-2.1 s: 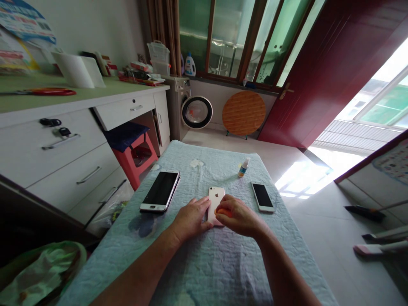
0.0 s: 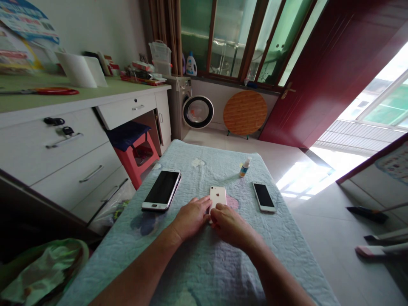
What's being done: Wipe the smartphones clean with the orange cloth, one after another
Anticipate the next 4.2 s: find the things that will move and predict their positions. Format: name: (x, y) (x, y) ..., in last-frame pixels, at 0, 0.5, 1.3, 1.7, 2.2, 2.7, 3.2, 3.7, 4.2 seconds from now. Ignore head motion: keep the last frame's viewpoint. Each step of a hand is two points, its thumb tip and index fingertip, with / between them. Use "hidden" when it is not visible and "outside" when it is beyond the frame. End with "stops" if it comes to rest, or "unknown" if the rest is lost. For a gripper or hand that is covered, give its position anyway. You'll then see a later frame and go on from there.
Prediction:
orange cloth: (213, 223) (223, 224) (222, 224) (221, 224) (219, 224) (221, 224) (224, 224) (212, 223) (214, 223)
right hand: (216, 223)/(214, 224) (222, 222)/(222, 225) (211, 223)/(206, 221) (222, 223)/(221, 225) (221, 224)/(218, 225) (211, 222)/(204, 218) (226, 224)/(223, 224) (213, 222)/(209, 221) (216, 222)/(214, 222)

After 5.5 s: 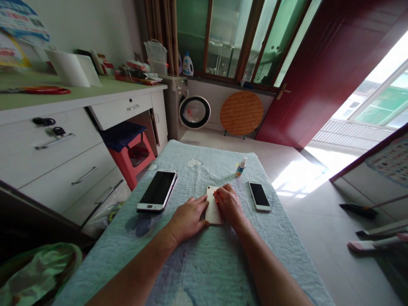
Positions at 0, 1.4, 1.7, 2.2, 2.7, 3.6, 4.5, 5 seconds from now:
orange cloth: (218, 196) (221, 192) (215, 204) (216, 202) (216, 191) (207, 195) (207, 211) (207, 206)
left hand: (207, 223)/(212, 207) (211, 217)/(211, 223) (215, 217)/(215, 219) (212, 222)/(215, 224) (219, 237)/(222, 230) (223, 242)/(227, 228) (222, 243)/(225, 228) (219, 237)/(224, 227)
right hand: (217, 193)/(216, 199) (222, 192)/(217, 192) (216, 208)/(213, 212) (218, 202)/(213, 205) (217, 189)/(214, 193) (207, 198)/(202, 199) (206, 218)/(202, 216) (207, 212)/(202, 214)

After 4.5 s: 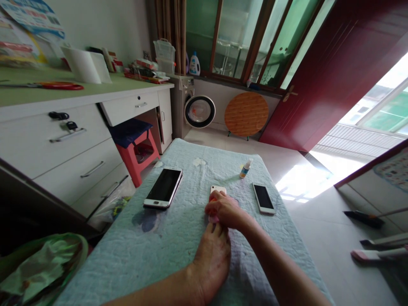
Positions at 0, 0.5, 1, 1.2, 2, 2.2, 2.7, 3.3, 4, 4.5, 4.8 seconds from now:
orange cloth: (211, 210) (211, 205) (212, 185) (212, 184) (218, 188) (223, 190) (227, 187) (230, 206) (228, 227) (218, 226) (222, 224)
left hand: (226, 243)/(228, 228) (222, 237)/(227, 227) (229, 242)/(232, 232) (229, 242)/(233, 230) (220, 219)/(223, 219) (219, 218)/(222, 221) (219, 220)/(221, 220) (219, 222)/(217, 211) (208, 210)/(217, 207) stops
right hand: (210, 217)/(206, 215) (211, 211)/(206, 213) (212, 189)/(208, 190) (213, 187)/(208, 188) (218, 189)/(214, 187) (224, 188)/(220, 188) (230, 187)/(226, 183) (233, 206)/(226, 208) (228, 227)/(227, 235) (219, 225)/(215, 225) (209, 222)/(205, 218)

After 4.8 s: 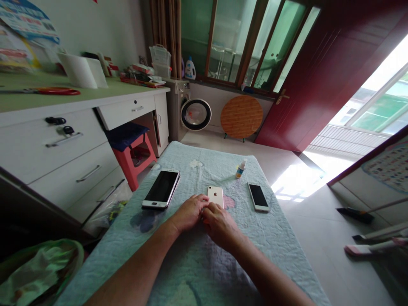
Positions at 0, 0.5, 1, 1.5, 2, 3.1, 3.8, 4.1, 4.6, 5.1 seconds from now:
orange cloth: (219, 222) (225, 218) (219, 200) (212, 191) (215, 215) hidden (247, 213) stops
left hand: (206, 212)/(215, 209) (205, 215)/(214, 206) (210, 220)/(213, 206) (211, 219)/(211, 195) (213, 215)/(212, 196) (207, 201)/(208, 193) (209, 201)/(210, 194) (211, 201)/(211, 193) (206, 194)/(209, 189) (205, 193)/(206, 189)
right hand: (206, 221)/(202, 218) (226, 219)/(224, 222) (219, 200)/(216, 202) (213, 189)/(210, 191) (212, 216)/(209, 222) (222, 210)/(222, 204) (225, 208)/(221, 201) (224, 209)/(221, 195) (222, 213)/(213, 201) (211, 218)/(207, 216)

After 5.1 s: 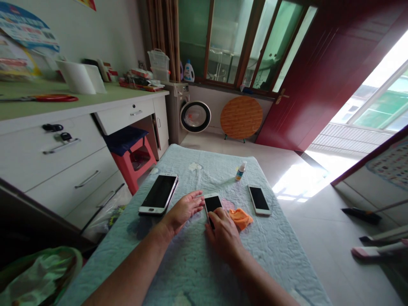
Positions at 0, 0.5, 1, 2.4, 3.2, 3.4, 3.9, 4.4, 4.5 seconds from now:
orange cloth: (240, 219) (240, 219) (240, 219) (240, 219) (242, 220) (238, 216) (229, 208) (224, 209) (225, 208)
rose-gold iPhone: (215, 211) (215, 211) (217, 211) (260, 198) stops
left hand: (203, 198)/(204, 193) (205, 199)/(204, 193) (204, 199)/(204, 193) (206, 202)/(204, 196) (199, 197)/(200, 189) (190, 192)/(192, 182) (170, 191)/(159, 180) stops
right hand: (210, 224)/(206, 221) (206, 225)/(217, 203) (217, 221)/(221, 198) (255, 201)/(266, 191) (239, 211)/(241, 206) (236, 219)/(235, 215) (227, 208)/(227, 206) (224, 213)/(221, 201) (224, 212)/(222, 201)

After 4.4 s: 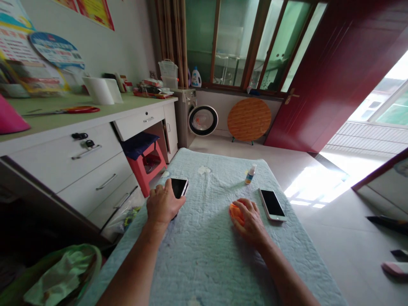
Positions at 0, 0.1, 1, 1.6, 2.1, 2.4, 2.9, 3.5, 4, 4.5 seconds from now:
orange cloth: (237, 213) (237, 213) (238, 214) (237, 215) (239, 208) (233, 208) (232, 229) (233, 207) (229, 226) (229, 209)
large white smartphone: (173, 196) (173, 195) (213, 210) (212, 216) (223, 218) (223, 218) stops
left hand: (181, 194)/(170, 184) (181, 194)/(171, 183) (218, 216)/(213, 196) (207, 239)/(213, 204) (220, 245)/(220, 205) (223, 243)/(217, 212) (228, 241)/(217, 208) (225, 239)/(218, 207) (225, 236)/(219, 208) (221, 238)/(219, 209)
right hand: (235, 217)/(232, 205) (235, 216)/(232, 205) (237, 220)/(230, 210) (237, 221)/(230, 210) (238, 211)/(237, 202) (231, 209)/(226, 208) (234, 237)/(226, 238) (233, 208)/(230, 207) (228, 229)/(223, 233) (230, 209)/(226, 212)

